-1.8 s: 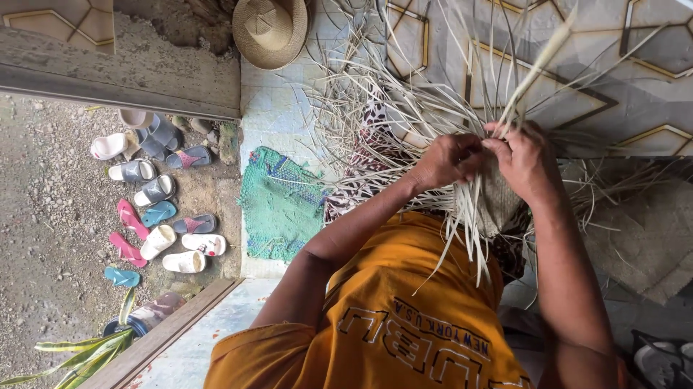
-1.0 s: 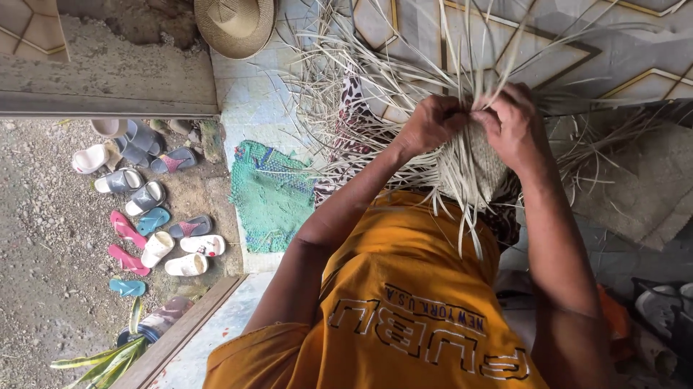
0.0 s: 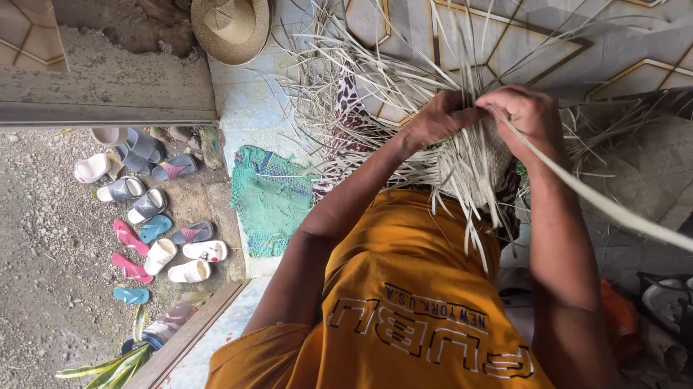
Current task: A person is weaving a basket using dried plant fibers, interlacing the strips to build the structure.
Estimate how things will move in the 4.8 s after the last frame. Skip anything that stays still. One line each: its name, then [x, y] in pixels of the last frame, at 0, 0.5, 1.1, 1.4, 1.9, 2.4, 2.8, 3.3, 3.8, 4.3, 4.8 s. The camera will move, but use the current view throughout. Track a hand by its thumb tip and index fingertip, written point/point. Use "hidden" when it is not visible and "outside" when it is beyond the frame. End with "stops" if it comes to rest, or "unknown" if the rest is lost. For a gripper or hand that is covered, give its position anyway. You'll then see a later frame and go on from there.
partly woven straw basket: [474, 151] [471, 151] [471, 154] [471, 153] [474, 147] [470, 142] [469, 139] [464, 144] [476, 123] [464, 144] [473, 147]
left hand: [478, 118]/[476, 120] [472, 109]/[469, 115] [480, 119]/[468, 122] [477, 126]/[476, 111] [471, 121]/[458, 103] [470, 104]/[461, 83] [472, 96]/[459, 82] [467, 100]/[469, 86] [457, 102]/[449, 105] [450, 107]/[453, 114] [460, 116]/[454, 123]
right hand: [489, 104]/[481, 100] [485, 116]/[485, 113] [486, 116]/[483, 105] [486, 115]/[482, 101] [504, 106]/[482, 97] [481, 103]/[483, 93] [484, 102]/[484, 90] [478, 124]/[469, 111] [432, 154]/[427, 146] [484, 120]/[481, 108] [470, 92]/[471, 85]

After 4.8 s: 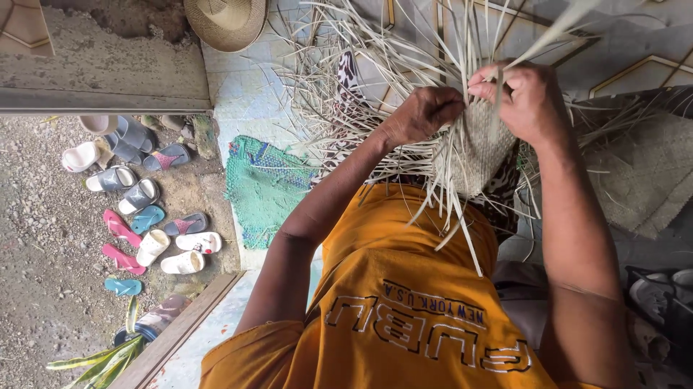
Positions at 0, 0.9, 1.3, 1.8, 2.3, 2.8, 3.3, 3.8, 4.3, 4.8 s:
left hand: [462, 111]/[456, 119] [452, 103]/[455, 106] [459, 112]/[461, 113] [464, 96]/[467, 99] [466, 95]/[472, 97] [468, 100]/[474, 104] [472, 98]/[473, 110] [474, 99]/[475, 106] [477, 103]/[478, 108] [464, 108]/[464, 121]
right hand: [473, 87]/[475, 80] [472, 97]/[471, 90] [473, 94]/[480, 93] [473, 103]/[471, 99] [476, 104]/[477, 100] [482, 101]/[491, 95] [482, 109]/[483, 105] [484, 101]/[486, 94] [486, 85]/[488, 76] [496, 79]/[497, 74]

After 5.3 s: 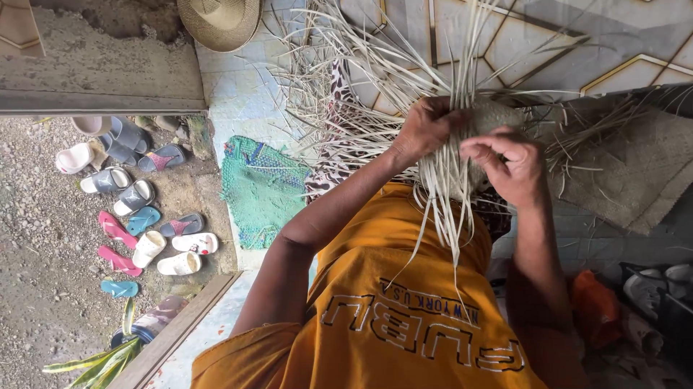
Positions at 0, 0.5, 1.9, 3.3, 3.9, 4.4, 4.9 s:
partly woven straw basket: [468, 143] [475, 140] [440, 133] [416, 158] [421, 151] [415, 151] [424, 137]
left hand: [467, 107]/[468, 127] [475, 95]/[460, 121] [450, 123]/[432, 127] [416, 149]/[413, 145] [418, 133]/[413, 130] [419, 120]/[413, 126] [400, 126]/[402, 113]
right hand: [468, 151]/[464, 148] [479, 214]/[468, 212] [417, 161]/[475, 87] [421, 125]/[420, 122] [426, 125]/[416, 122] [400, 142]/[401, 141] [423, 139]/[441, 156]

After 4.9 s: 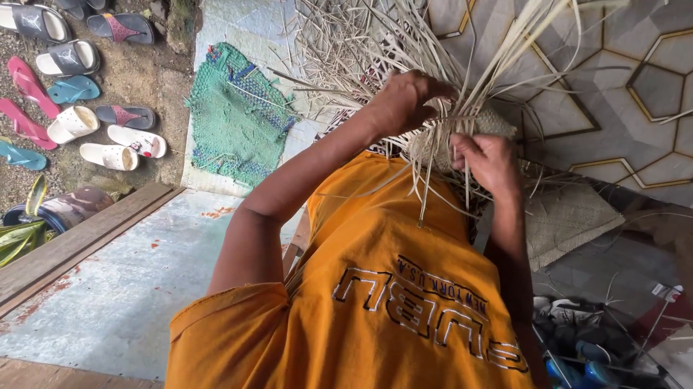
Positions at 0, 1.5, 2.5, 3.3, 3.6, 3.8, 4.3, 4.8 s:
left hand: [438, 112]/[445, 100] [447, 118]/[452, 124] [455, 122]/[456, 124] [467, 113]/[464, 117] [472, 121]/[466, 120] [474, 120]/[461, 123] [478, 121]/[463, 126] [479, 122]/[466, 131]
right hand: [454, 136]/[459, 160] [462, 111]/[467, 108] [463, 109]/[468, 106] [471, 118]/[474, 120] [475, 112]/[478, 112] [475, 114]/[482, 114] [484, 111]/[487, 100] [489, 110]/[491, 111]

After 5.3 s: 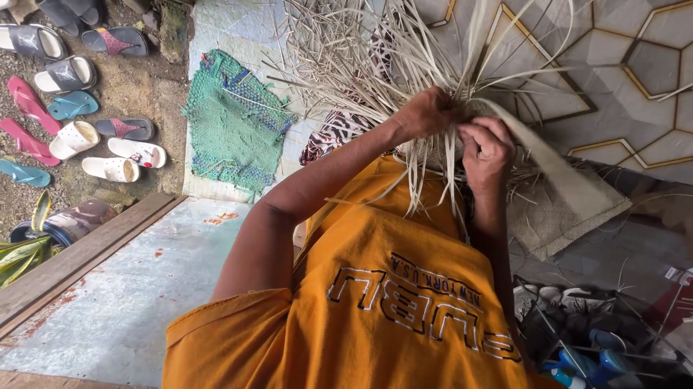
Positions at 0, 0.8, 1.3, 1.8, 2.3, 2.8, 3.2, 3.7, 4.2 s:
partly woven straw basket: [446, 140] [450, 139] [445, 138] [447, 135] [462, 129] [441, 136] [440, 138] stops
left hand: [466, 112]/[456, 129] [462, 122]/[460, 105] [458, 123]/[455, 111] [466, 113]/[453, 112] [456, 113]/[447, 114] [435, 109]/[437, 118] [440, 112]/[441, 117] [430, 107]/[437, 107] [440, 113]/[442, 119]
right hand: [464, 125]/[462, 127] [464, 105]/[464, 97] [467, 108]/[469, 102] [468, 110]/[472, 108] [386, 140]/[382, 141] [449, 128]/[445, 119] [445, 108]/[449, 104] stops

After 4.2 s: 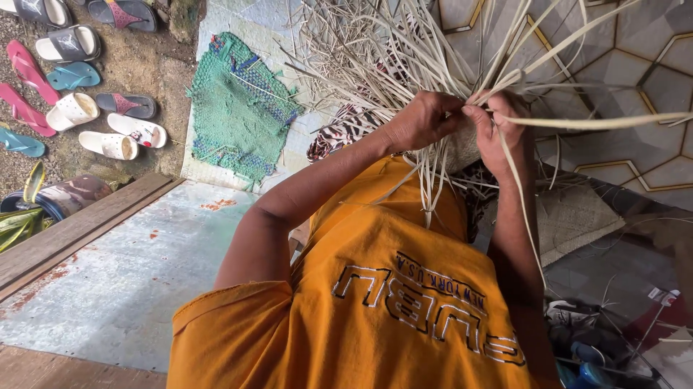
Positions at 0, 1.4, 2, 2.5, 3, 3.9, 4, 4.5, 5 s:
partly woven straw basket: [455, 143] [458, 143] [458, 143] [470, 143] [469, 147] [477, 149] [475, 147] [481, 144] [482, 140]
left hand: [460, 117]/[461, 122] [473, 110]/[466, 123] [475, 108]/[467, 126] [482, 121]/[459, 131] [490, 112]/[478, 131] [491, 133]/[476, 135] [472, 130]/[472, 126] [471, 115]/[454, 116] [460, 120]/[452, 123]
right hand: [466, 106]/[471, 105] [477, 119]/[480, 120] [482, 120]/[482, 121] [498, 103]/[493, 99] [479, 129]/[479, 128] [491, 120]/[489, 115] [488, 122]/[489, 117] [414, 140]/[403, 141] [415, 152]/[396, 153]

